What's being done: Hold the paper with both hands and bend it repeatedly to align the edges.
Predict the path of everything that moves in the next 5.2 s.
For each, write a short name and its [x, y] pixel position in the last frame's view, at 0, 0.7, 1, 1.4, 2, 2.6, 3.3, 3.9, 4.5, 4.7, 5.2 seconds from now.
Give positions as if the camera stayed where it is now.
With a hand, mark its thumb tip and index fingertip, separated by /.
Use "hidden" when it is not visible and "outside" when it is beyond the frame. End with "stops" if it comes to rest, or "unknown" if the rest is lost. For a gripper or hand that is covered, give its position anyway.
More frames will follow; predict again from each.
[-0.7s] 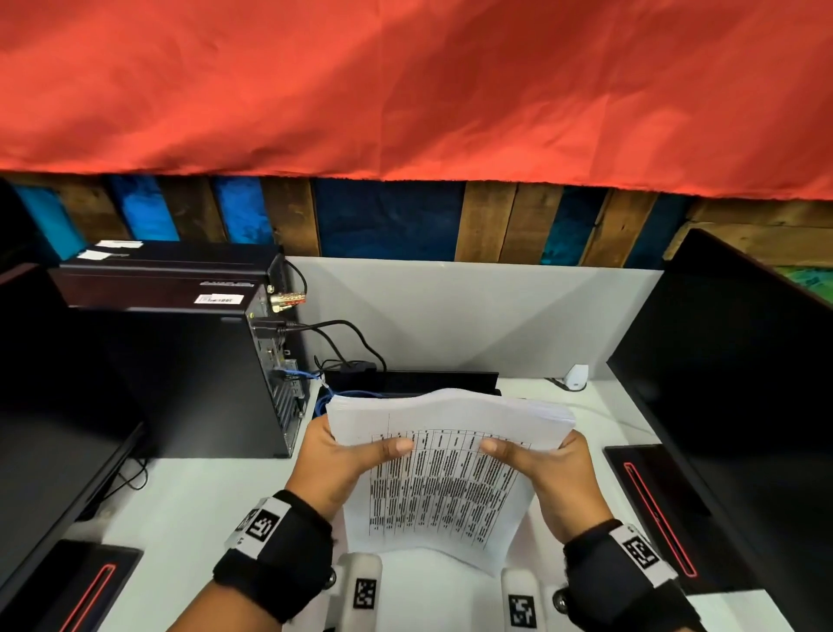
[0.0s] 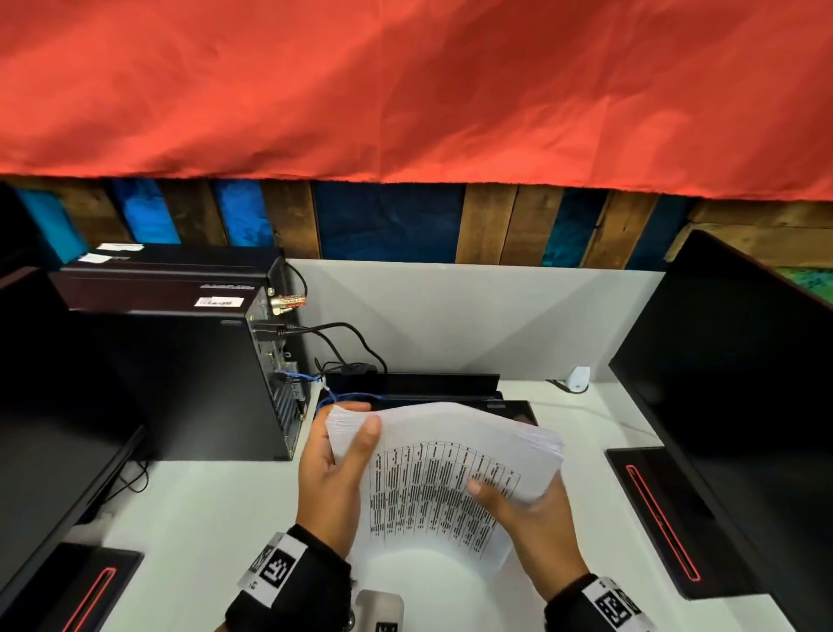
stack of printed white paper: [439, 485] [455, 485] [435, 488] [447, 458] [442, 482] [425, 521] [427, 528] [428, 522] [426, 521] [428, 520] [430, 526]
left hand: [385, 414]/[374, 410] [402, 448]/[407, 439] [332, 454]/[338, 437] [360, 495]/[366, 481] [358, 541]/[354, 527] [331, 490]/[330, 491] [322, 488]/[307, 473] [324, 485]/[321, 477] [327, 473]/[314, 467] [343, 494]/[323, 469] [351, 538]/[333, 491]
right hand: [465, 488]/[507, 425] [485, 481]/[497, 450] [562, 501]/[552, 469] [504, 516]/[508, 515] [514, 541]/[519, 523] [525, 518]/[549, 466] [524, 523]/[520, 489] [531, 518]/[522, 497] [527, 517]/[521, 493] [521, 522]/[523, 487] [520, 528]/[559, 466]

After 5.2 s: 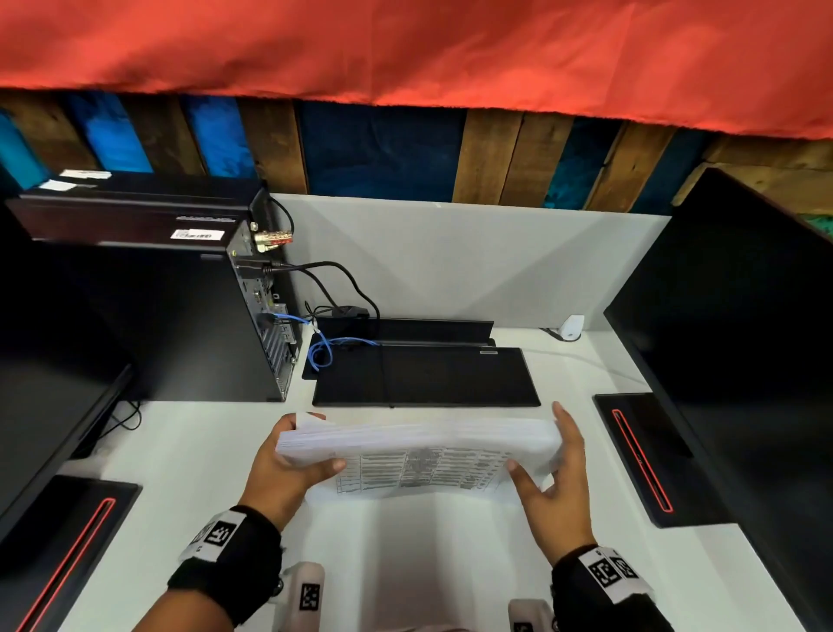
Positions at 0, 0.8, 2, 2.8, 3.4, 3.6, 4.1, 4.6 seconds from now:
stack of printed white paper: [420, 461] [420, 449] [417, 454] [413, 465] [412, 447] [408, 431] [448, 425] [468, 418]
left hand: [343, 471]/[325, 428] [335, 457]/[328, 437] [342, 470]/[333, 432] [340, 471]/[332, 439] [336, 433]/[333, 407] [373, 400]/[373, 375] [382, 404]/[375, 372] [412, 348]/[393, 336]
right hand: [507, 463]/[550, 406] [506, 460]/[514, 441] [493, 469]/[503, 441] [492, 474]/[501, 442] [508, 425]/[505, 399] [475, 407]/[461, 390] [503, 435]/[506, 409] [505, 401]/[552, 346]

